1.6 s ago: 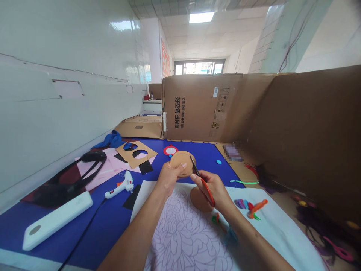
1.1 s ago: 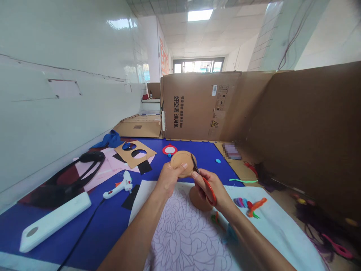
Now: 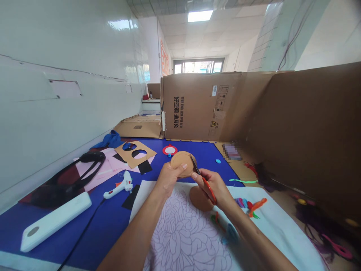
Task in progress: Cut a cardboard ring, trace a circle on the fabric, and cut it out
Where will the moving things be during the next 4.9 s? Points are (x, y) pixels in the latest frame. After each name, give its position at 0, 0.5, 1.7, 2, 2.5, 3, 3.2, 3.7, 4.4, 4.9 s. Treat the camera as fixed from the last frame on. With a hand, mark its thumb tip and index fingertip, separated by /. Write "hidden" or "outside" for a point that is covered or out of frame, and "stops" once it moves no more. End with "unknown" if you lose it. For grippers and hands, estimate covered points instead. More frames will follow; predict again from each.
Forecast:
round cardboard disc: (182, 164) (182, 165) (182, 165) (182, 166) (182, 166) (181, 167) (182, 168) (180, 171) stops
right hand: (189, 175)/(199, 183) (189, 176)/(200, 184) (189, 177)/(198, 183) (189, 177)/(199, 184) (190, 179)/(199, 185) (187, 179)/(201, 187) (188, 179)/(201, 186) (187, 183)/(199, 190) stops

